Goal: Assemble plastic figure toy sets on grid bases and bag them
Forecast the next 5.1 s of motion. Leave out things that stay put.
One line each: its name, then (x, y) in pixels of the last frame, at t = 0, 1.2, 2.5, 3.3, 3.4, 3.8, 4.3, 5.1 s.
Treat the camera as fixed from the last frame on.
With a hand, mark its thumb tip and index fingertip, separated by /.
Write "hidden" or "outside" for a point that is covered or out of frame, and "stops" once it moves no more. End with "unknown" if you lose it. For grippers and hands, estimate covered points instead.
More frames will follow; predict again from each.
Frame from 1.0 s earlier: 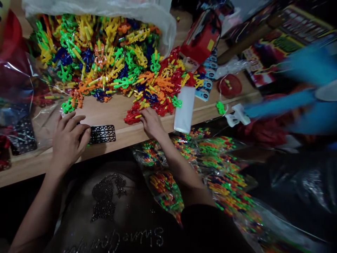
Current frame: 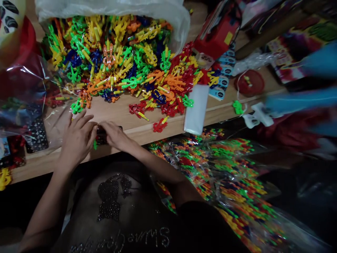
black plastic grid base: (102, 136) (103, 135) (103, 135) (93, 137) (95, 136) (102, 134) stops
yellow plastic figure: hidden hidden hidden (103, 130) (100, 132) (91, 147) stops
dark blue plastic figure: hidden (109, 95) (108, 117) (116, 120) (116, 120) (116, 120) (110, 113) hidden
left hand: (97, 127)/(99, 125) (94, 128)/(99, 122) (89, 127)/(92, 118) (89, 128)/(94, 114) (89, 128)/(95, 115) (96, 131)/(98, 120) (89, 127)/(95, 114) (94, 126)/(98, 112)
right hand: (104, 132)/(97, 129) (100, 119)/(93, 116) (110, 108)/(108, 103) (102, 139)/(95, 132) (103, 141)/(94, 134) (103, 141)/(92, 137) (122, 119)/(111, 111) (104, 129)/(95, 130)

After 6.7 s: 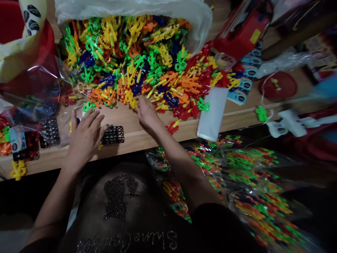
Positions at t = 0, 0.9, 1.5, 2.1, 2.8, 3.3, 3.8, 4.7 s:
green plastic figure: (112, 106) (112, 106) (112, 106) (112, 106) (112, 106) (112, 106) (112, 106) (98, 135)
orange plastic figure: hidden hidden hidden (120, 108) (116, 114) (103, 125) hidden hidden
dark blue plastic figure: hidden hidden hidden hidden (110, 92) (110, 92) (109, 96) (117, 124)
left hand: (104, 126)/(107, 118) (108, 129)/(109, 120) (99, 126)/(104, 114) (103, 127)/(107, 119) (99, 126)/(102, 112) (102, 127)/(105, 112) (96, 124)/(102, 117) (98, 125)/(102, 113)
right hand: (134, 112)/(129, 103) (108, 114)/(104, 115) (113, 128)/(108, 123) (106, 124)/(100, 125) (124, 121)/(117, 113) (101, 131)/(96, 128) (112, 105)/(109, 109) (110, 145)/(103, 138)

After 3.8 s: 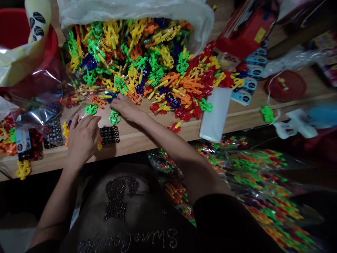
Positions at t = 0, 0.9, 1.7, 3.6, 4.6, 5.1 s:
green plastic figure: (114, 117) (104, 134) (108, 141) hidden hidden hidden
dark blue plastic figure: (111, 97) (119, 125) (119, 125) hidden hidden hidden
orange plastic figure: hidden (134, 101) (134, 101) (134, 101) (122, 120) (102, 125)
left hand: (98, 125)/(104, 118) (100, 126)/(104, 114) (109, 131)/(108, 131) (105, 128)/(106, 116) (100, 127)/(104, 115) (99, 128)/(103, 110)
right hand: (114, 106)/(111, 110) (112, 146)/(105, 138) (111, 145)/(104, 137) (103, 137)/(97, 135) (129, 111)/(122, 112) (106, 129)/(101, 130)

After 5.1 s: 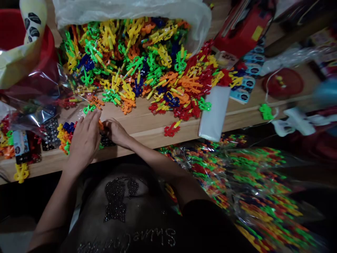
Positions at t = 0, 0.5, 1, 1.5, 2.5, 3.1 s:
green plastic figure: (112, 97) (112, 97) (112, 99) (114, 138) hidden hidden
orange plastic figure: (128, 105) (128, 105) (128, 105) (128, 105) (127, 111) (120, 118)
left hand: (97, 129)/(101, 112) (102, 133)/(107, 116) (103, 130)/(108, 121) (102, 132)/(109, 120) (107, 133)/(111, 125) (106, 132)/(111, 123)
right hand: (104, 130)/(100, 132) (103, 132)/(99, 134) (121, 106)/(117, 101) (115, 145)/(104, 137) (129, 116)/(122, 108) (121, 104)/(117, 108)

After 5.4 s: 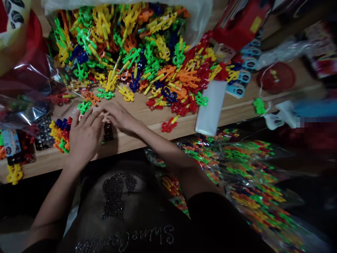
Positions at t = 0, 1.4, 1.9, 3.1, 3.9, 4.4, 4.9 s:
yellow plastic figure: (126, 93) (108, 135) (104, 135) stops
green plastic figure: hidden hidden hidden (121, 74) (115, 90) hidden hidden
green plastic figure: (105, 94) (105, 94) (105, 94) (105, 94) (105, 94) (105, 94) (110, 106)
left hand: (104, 123)/(110, 114) (113, 122)/(109, 112) (105, 124)/(104, 125) (104, 122)/(106, 107) (102, 121)/(105, 105) (104, 121)/(107, 104) (99, 117)/(104, 109)

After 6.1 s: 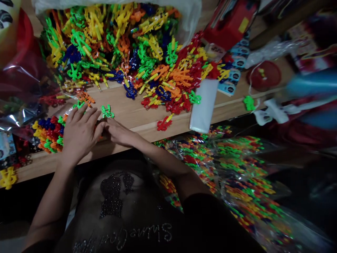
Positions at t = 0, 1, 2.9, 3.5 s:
orange plastic figure: hidden hidden (126, 88) (122, 104)
left hand: (105, 122)/(103, 111) (102, 122)/(102, 113) (99, 120)/(102, 119) (100, 122)/(99, 122)
right hand: (107, 131)/(97, 129) (119, 92)/(125, 79) (104, 125)/(94, 119) (122, 117)/(121, 107)

